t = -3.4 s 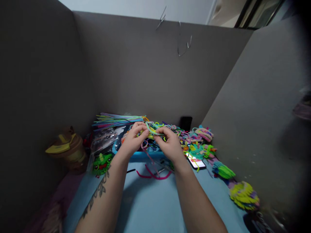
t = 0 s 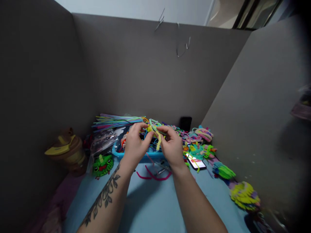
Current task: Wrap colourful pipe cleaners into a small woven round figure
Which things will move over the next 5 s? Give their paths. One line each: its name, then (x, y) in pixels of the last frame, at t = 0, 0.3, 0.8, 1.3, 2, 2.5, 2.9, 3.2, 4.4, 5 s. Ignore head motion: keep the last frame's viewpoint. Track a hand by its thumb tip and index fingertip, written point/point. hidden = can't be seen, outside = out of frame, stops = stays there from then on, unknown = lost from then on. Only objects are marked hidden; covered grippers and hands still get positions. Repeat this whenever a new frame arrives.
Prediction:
left hand: (151, 132)/(148, 128) (150, 131)/(148, 129) (146, 132)/(148, 132) (152, 133)/(152, 132) (153, 134)/(149, 138) (157, 137)/(159, 136) (149, 129)/(147, 129) (148, 130)/(146, 130) (151, 135)/(148, 136) (154, 135)/(149, 135)
right hand: (158, 134)/(156, 129) (159, 135)/(156, 131) (155, 135)/(153, 134) (160, 133)/(158, 132) (162, 132)/(159, 129) (157, 135)/(156, 136) (161, 134)/(161, 134) (161, 135)/(162, 135) (162, 134)/(161, 137) (160, 136)/(162, 133)

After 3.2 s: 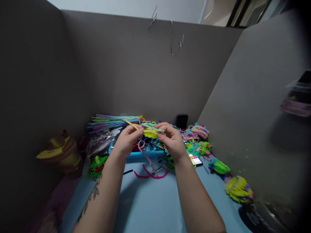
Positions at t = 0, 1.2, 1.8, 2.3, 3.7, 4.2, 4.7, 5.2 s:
yellow and mint woven pipe cleaner figure: (151, 131) (153, 126) (154, 128) (154, 128) (154, 125) stops
left hand: (145, 130)/(143, 130) (147, 134)/(145, 135) (151, 134)/(145, 134) (154, 137)/(147, 137) (144, 128)/(145, 125) (146, 130)/(139, 125) (149, 132)/(140, 123) (143, 125)/(139, 128)
right hand: (157, 134)/(158, 134) (159, 133)/(158, 136) (156, 135)/(159, 132) (158, 135)/(162, 133) (154, 133)/(153, 134) (153, 135)/(153, 137) (151, 134)/(151, 135) (154, 131)/(155, 133)

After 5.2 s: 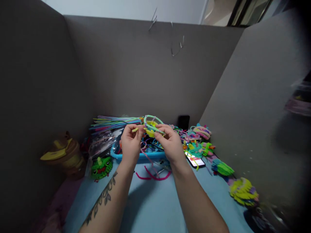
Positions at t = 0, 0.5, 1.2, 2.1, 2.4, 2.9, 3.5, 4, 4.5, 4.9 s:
left hand: (144, 127)/(140, 129) (147, 134)/(139, 134) (143, 128)/(139, 128) (141, 126)/(136, 128) (142, 128)/(137, 130) (141, 127)/(136, 129) (148, 132)/(141, 132) (142, 130)/(136, 128) (148, 135)/(143, 133) (147, 130)/(141, 129)
right hand: (155, 132)/(155, 134) (157, 136)/(158, 138) (158, 137)/(159, 137) (158, 138)/(159, 138) (162, 137)/(161, 137) (157, 133)/(157, 130) (153, 137)/(149, 136) (161, 131)/(158, 129) (157, 133)/(155, 134) (156, 131)/(157, 136)

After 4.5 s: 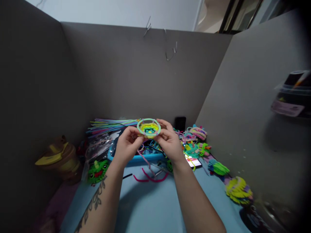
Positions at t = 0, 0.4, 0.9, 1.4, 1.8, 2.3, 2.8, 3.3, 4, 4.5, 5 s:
left hand: (145, 137)/(140, 135) (143, 132)/(137, 132) (144, 134)/(146, 131) (147, 135)/(149, 133) (151, 136)/(144, 137) (150, 134)/(144, 131) (151, 137)/(152, 134) (142, 135)/(142, 138) (147, 134)/(146, 136) (147, 134)/(139, 130) (142, 133)/(139, 130)
right hand: (153, 135)/(152, 136) (152, 133)/(154, 138) (154, 133)/(152, 137) (154, 134)/(154, 138) (154, 134)/(154, 138) (153, 132)/(154, 136) (155, 134)/(152, 137) (154, 133)/(152, 135) (155, 131)/(154, 132) (156, 132)/(156, 129) (159, 130)/(162, 128)

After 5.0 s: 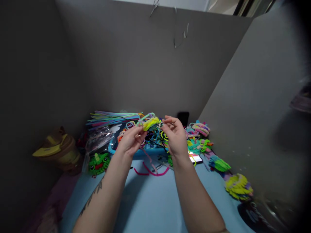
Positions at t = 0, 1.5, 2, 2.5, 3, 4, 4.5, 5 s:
yellow and mint woven pipe cleaner figure: (149, 122) (147, 177) (148, 180) (149, 182) (149, 185) (141, 188) (125, 164) (125, 166)
light pink pipe cleaner: (145, 152) (145, 152) (145, 152) (145, 152) (145, 152) (158, 97) (160, 144) (153, 146)
blue pipe cleaner: hidden hidden hidden hidden hidden (136, 97) (153, 142) (156, 141)
left hand: (144, 127)/(140, 124) (150, 181)/(141, 160) (150, 182)/(144, 166) (149, 186)/(145, 167) (148, 191)/(146, 169) (139, 187)/(139, 170) (132, 174)/(133, 171) (130, 173)/(133, 177)
right hand: (163, 125)/(165, 123) (153, 182)/(152, 172) (154, 186)/(150, 176) (155, 188)/(150, 177) (154, 188)/(152, 191) (156, 121)/(160, 122) (138, 162)/(141, 162) (151, 146)/(152, 148)

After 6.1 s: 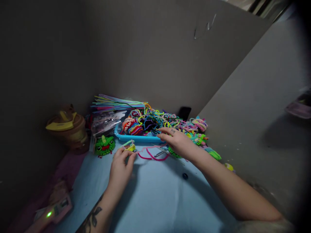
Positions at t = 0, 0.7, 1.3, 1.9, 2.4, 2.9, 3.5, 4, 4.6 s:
yellow and mint woven pipe cleaner figure: (129, 146) (128, 146) (130, 146) (129, 145) (132, 146) (134, 148) (142, 162) stops
light pink pipe cleaner: (156, 147) (156, 153) (164, 152) (175, 162) (164, 164) (146, 154) (148, 156) (149, 158) (148, 160)
left hand: (135, 153)/(136, 156) (132, 153)/(134, 152) (132, 151)/(132, 154) (135, 154)/(135, 156) (138, 155)/(138, 156) (135, 154)/(132, 155) (144, 161)/(144, 157) (142, 161)/(146, 158) (148, 163)/(144, 160)
right hand: (165, 139)/(156, 138) (174, 144)/(169, 143) (195, 145)/(194, 145) (215, 168)/(220, 172) (190, 159)/(188, 148) (148, 151)/(144, 153) (150, 153)/(147, 156) (149, 153)/(149, 159) (149, 156)/(148, 161)

